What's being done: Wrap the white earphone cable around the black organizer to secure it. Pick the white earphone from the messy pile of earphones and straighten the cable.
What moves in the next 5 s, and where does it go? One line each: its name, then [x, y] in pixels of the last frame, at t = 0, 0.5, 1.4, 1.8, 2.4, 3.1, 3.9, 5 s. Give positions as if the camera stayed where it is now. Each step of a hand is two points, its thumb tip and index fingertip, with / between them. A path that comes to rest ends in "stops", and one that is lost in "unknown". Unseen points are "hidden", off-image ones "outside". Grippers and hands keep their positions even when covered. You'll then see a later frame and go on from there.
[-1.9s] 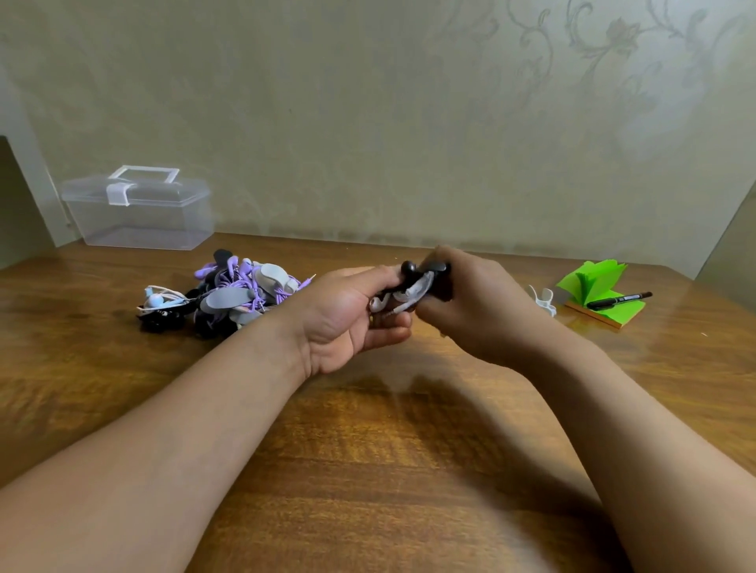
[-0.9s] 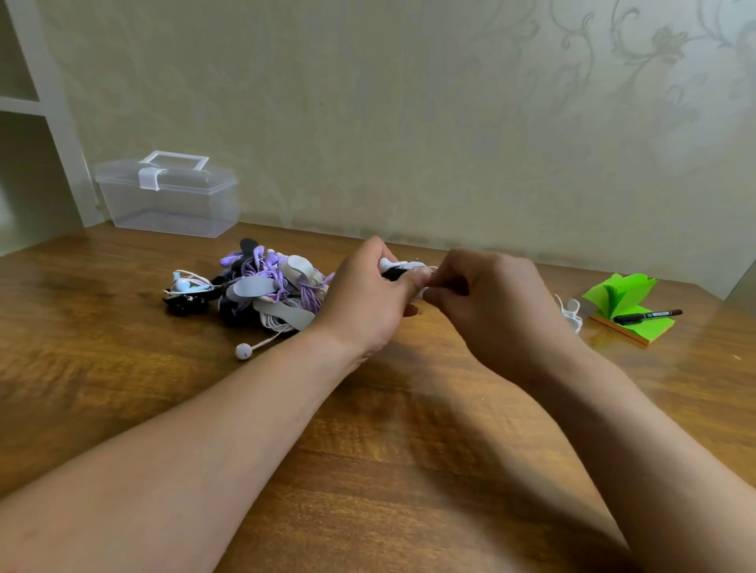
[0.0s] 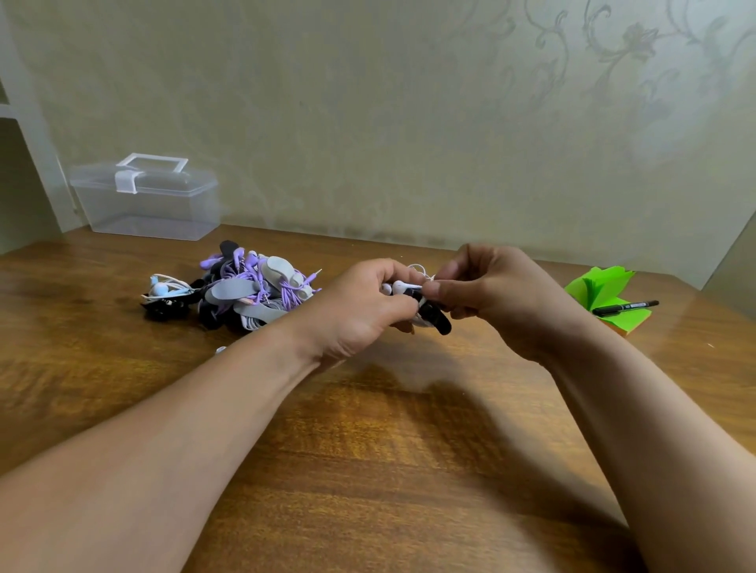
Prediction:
white earphones bundled in black organizer: [421, 301] [418, 305] [325, 269] stops
white earphones with yellowish tape: hidden hidden [421, 278] [423, 281] [429, 212] [405, 279] [446, 286] [381, 297]
left hand: [410, 305]/[423, 290] [414, 308]/[417, 281] [421, 274]/[410, 266] [415, 274]/[406, 278] [416, 192]/[423, 202] [389, 243]/[416, 271] [378, 228]/[389, 249] [368, 219]/[375, 252]
right hand: [426, 289]/[441, 288] [416, 294]/[434, 294] [477, 257]/[474, 278] [471, 263]/[468, 283] [486, 212]/[432, 233] [438, 276]/[445, 288] [456, 277]/[451, 279] [475, 267]/[474, 309]

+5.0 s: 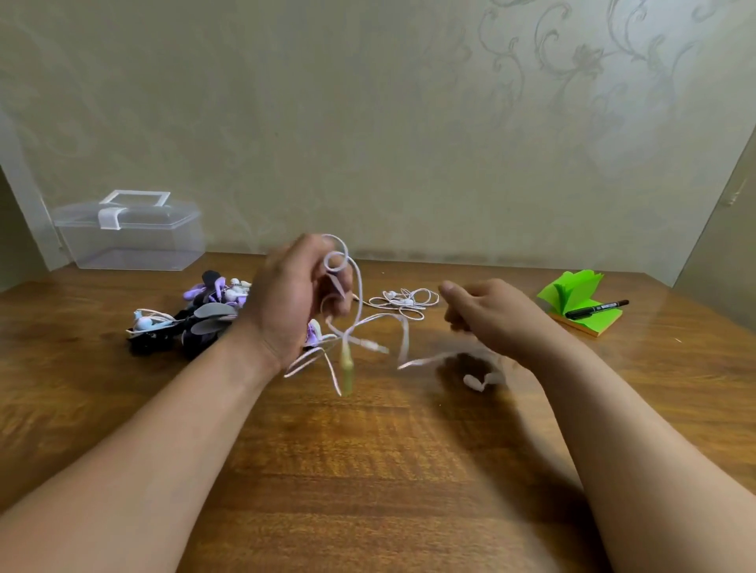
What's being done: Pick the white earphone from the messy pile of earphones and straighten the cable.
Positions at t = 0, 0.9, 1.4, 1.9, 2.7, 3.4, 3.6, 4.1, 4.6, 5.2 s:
white earphones with yellowish tape: [352, 319] [423, 346] [446, 333] [416, 321] [394, 309] [402, 290] [382, 296] [413, 322] [383, 260] [343, 214]
left hand: [336, 246]/[343, 277] [396, 318]/[387, 349] [371, 297]/[378, 316] [377, 276]/[395, 235] [368, 295]/[385, 251] [381, 288]/[413, 247] [362, 275]/[374, 237] [397, 329]/[419, 308] [325, 234]/[347, 220] [203, 164]/[207, 144]
right hand: [446, 282]/[449, 321] [439, 254]/[428, 254] [453, 252]/[454, 283] [401, 284]/[402, 311] [389, 307]/[382, 322] [409, 289]/[398, 306] [396, 308]/[381, 326] [414, 297]/[417, 313] [426, 334]/[409, 342] [502, 264]/[468, 295]

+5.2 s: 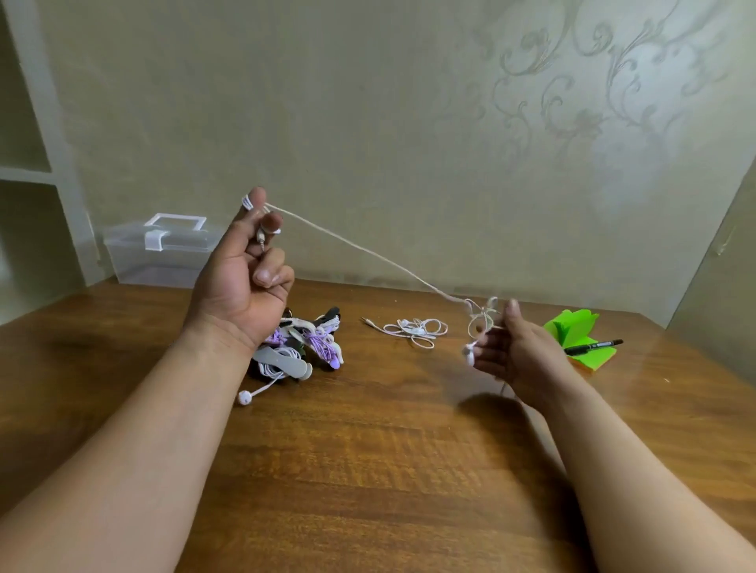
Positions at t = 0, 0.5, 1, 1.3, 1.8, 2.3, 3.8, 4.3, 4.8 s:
white earphones with yellowish tape: [372, 254] [369, 309] [373, 318] [469, 329] [412, 371] [388, 406] [393, 297] [431, 354] [433, 357]
left hand: [262, 210]/[266, 193] [189, 221]/[193, 214] [266, 250]/[272, 230] [427, 305]/[429, 282] [375, 306]/[378, 288] [273, 251]/[282, 236] [389, 301]/[404, 277] [410, 362]/[433, 360] [421, 365]/[453, 362]
right hand: [508, 302]/[477, 328] [573, 332]/[569, 354] [528, 362]/[544, 343] [478, 319]/[493, 302] [496, 326]/[512, 314] [552, 358]/[563, 385] [409, 339]/[394, 363] [435, 335]/[441, 362] [458, 326]/[463, 346]

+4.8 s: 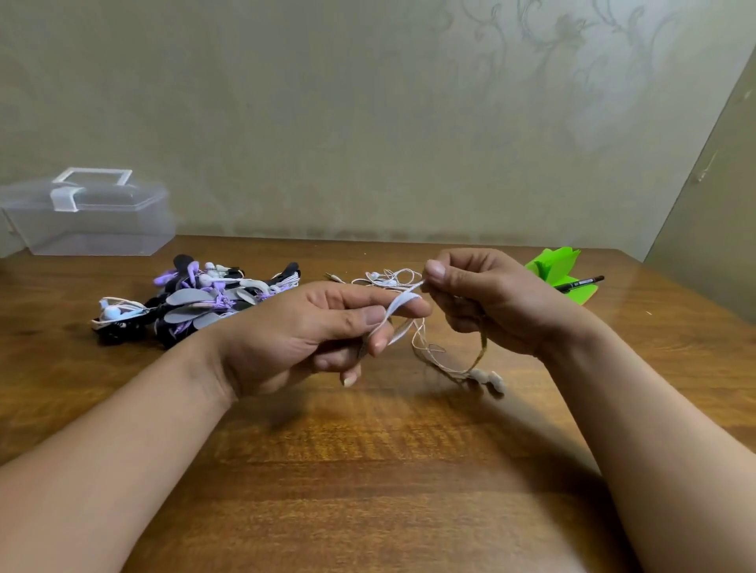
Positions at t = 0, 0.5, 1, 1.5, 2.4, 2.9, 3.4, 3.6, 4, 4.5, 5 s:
white earphones with yellowish tape: [402, 307] [326, 245] [393, 303] [359, 249] [342, 224] [401, 255] [326, 232] [322, 226] [348, 284] [365, 263] [328, 254]
left hand: [386, 317]/[425, 310] [319, 242]/[329, 207] [384, 301]/[410, 302] [346, 252]/[369, 223] [322, 216]/[351, 190] [391, 284]/[412, 246] [307, 228]/[318, 232] [299, 220]/[308, 223] [336, 283]/[342, 302] [358, 250]/[373, 258] [315, 242]/[333, 240]
right hand: [429, 269]/[435, 292] [349, 337]/[346, 365] [415, 267]/[413, 295] [377, 296]/[359, 317] [403, 284]/[393, 314] [410, 274]/[401, 304] [429, 277]/[428, 303] [420, 291]/[431, 332] [484, 219]/[486, 249] [426, 281]/[428, 309] [337, 348]/[375, 362]

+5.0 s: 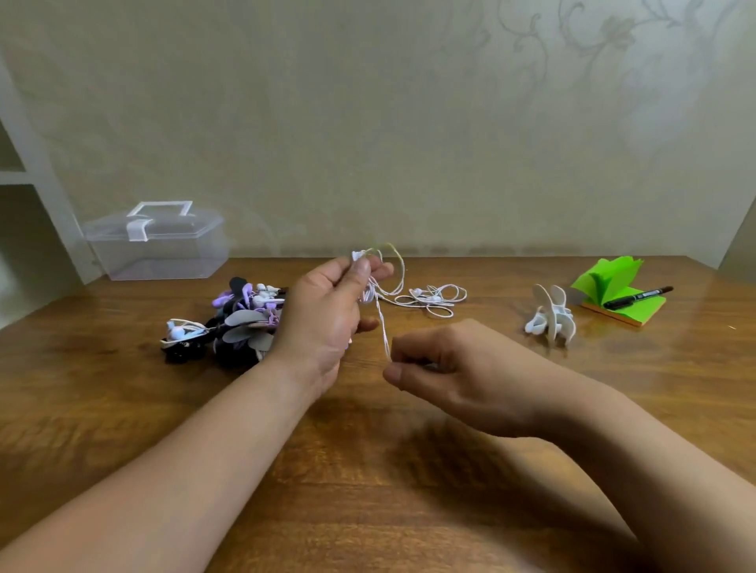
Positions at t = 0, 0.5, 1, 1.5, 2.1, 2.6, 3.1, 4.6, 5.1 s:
white earphones with yellowish tape: [376, 274] [447, 315] [439, 319] [447, 311] [417, 295] [434, 314] [412, 283] [384, 298] [380, 286]
white cable organizer: [553, 314] [553, 314] [553, 314] [553, 314] [553, 314] [553, 314] [553, 314] [546, 314] [443, 305]
left hand: [362, 263]/[379, 260] [439, 312]/[453, 331] [441, 324]/[450, 335] [455, 326]/[472, 325] [415, 295]/[438, 290] [432, 321]/[429, 345] [407, 279]/[430, 282] [383, 286]/[383, 307] [380, 270]/[391, 289]
right hand: [388, 369]/[427, 383] [470, 267]/[469, 296] [457, 275]/[450, 302] [461, 265]/[459, 293] [438, 290]/[452, 319] [472, 259]/[473, 287] [417, 297]/[399, 325] [539, 304]/[550, 324] [433, 292]/[431, 309]

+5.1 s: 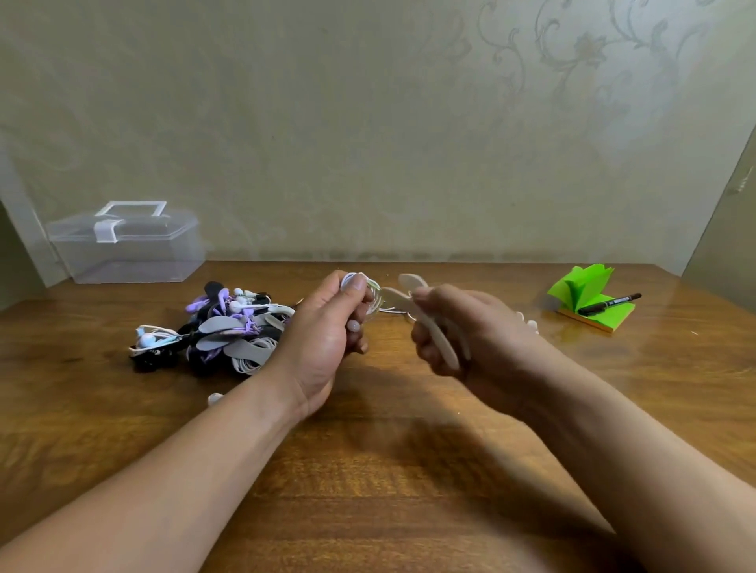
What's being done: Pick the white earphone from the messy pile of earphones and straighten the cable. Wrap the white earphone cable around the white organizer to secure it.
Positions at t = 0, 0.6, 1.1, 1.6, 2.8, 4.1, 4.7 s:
white earphones with yellowish tape: [360, 293] [390, 292] [410, 311] [373, 300] [388, 338] [391, 300] [386, 300]
white cable organizer: [423, 314] [430, 311] [453, 313] [405, 310] [406, 328] [418, 326] [408, 316]
left hand: [360, 277]/[372, 296] [395, 283]/[397, 312] [456, 337]/[419, 334] [380, 311]/[391, 314] [396, 322]/[410, 322] [388, 295]/[405, 302] [389, 299]/[403, 304]
right hand: [413, 299]/[411, 316] [411, 298]/[398, 322] [435, 309]/[413, 320] [400, 330]/[394, 287] [403, 308]/[411, 322] [396, 310]/[402, 304] [408, 310]/[411, 316]

